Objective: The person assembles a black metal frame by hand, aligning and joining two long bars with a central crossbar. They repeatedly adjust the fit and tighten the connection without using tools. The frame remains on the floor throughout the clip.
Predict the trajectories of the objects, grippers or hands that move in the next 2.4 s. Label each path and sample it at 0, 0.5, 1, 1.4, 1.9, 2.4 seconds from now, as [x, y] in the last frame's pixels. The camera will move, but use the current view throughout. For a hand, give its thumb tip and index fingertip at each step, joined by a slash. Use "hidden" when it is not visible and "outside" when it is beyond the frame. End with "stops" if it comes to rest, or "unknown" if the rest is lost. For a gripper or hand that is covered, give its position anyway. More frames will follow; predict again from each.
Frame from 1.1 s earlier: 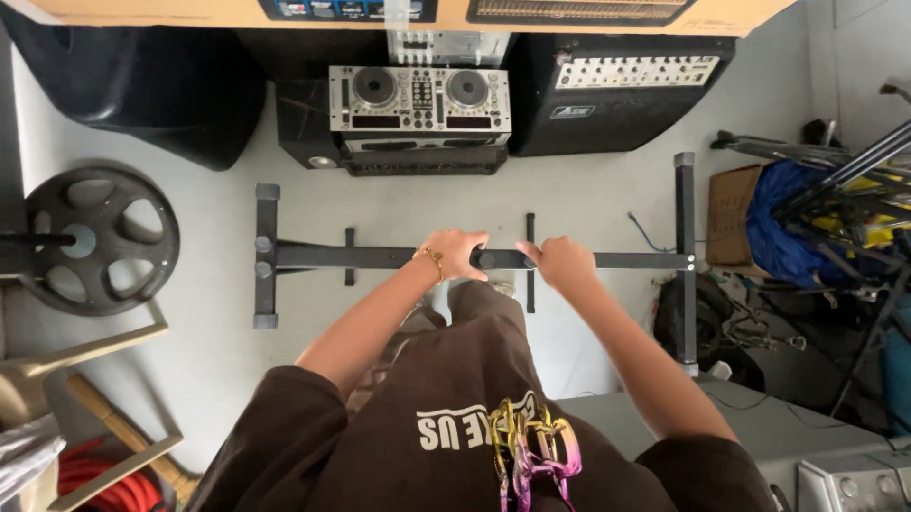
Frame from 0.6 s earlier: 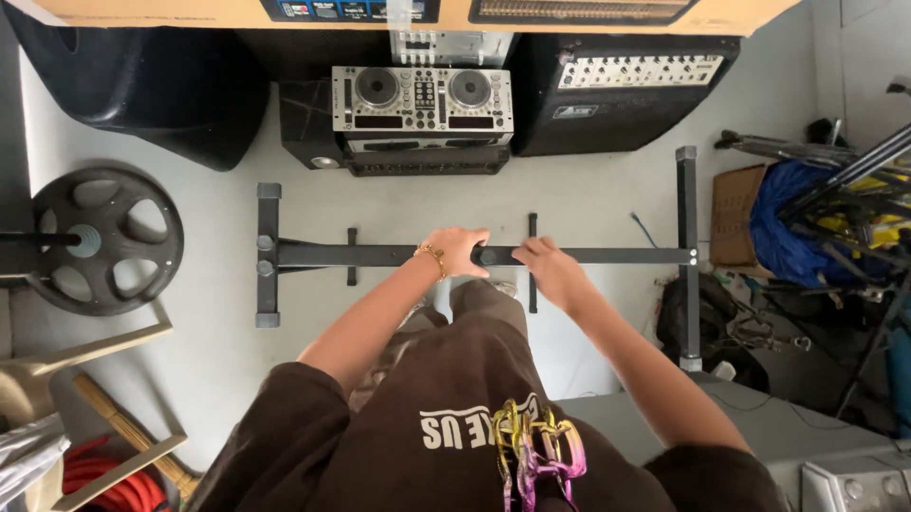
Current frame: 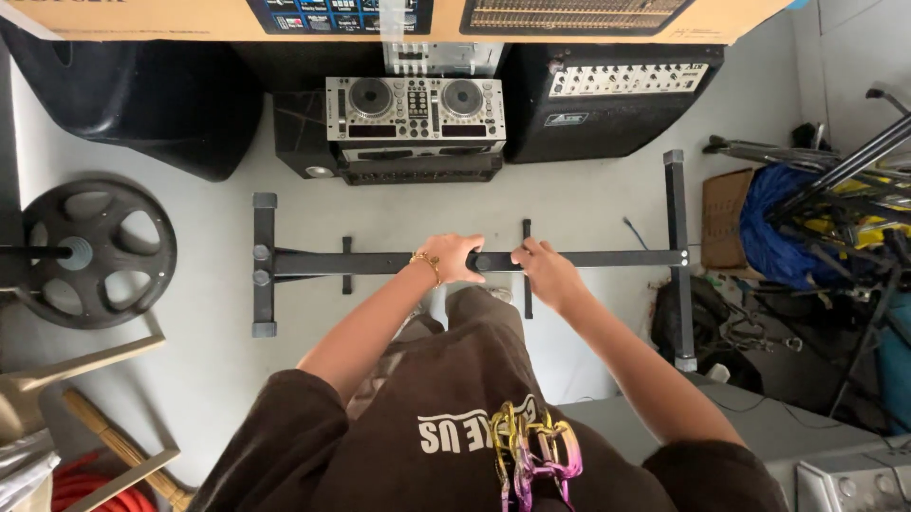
right hand: [524, 271]/[519, 260] [519, 266]/[528, 252] [528, 249]/[539, 259] [518, 271]/[522, 250] [514, 269]/[529, 256] [517, 249]/[544, 260]

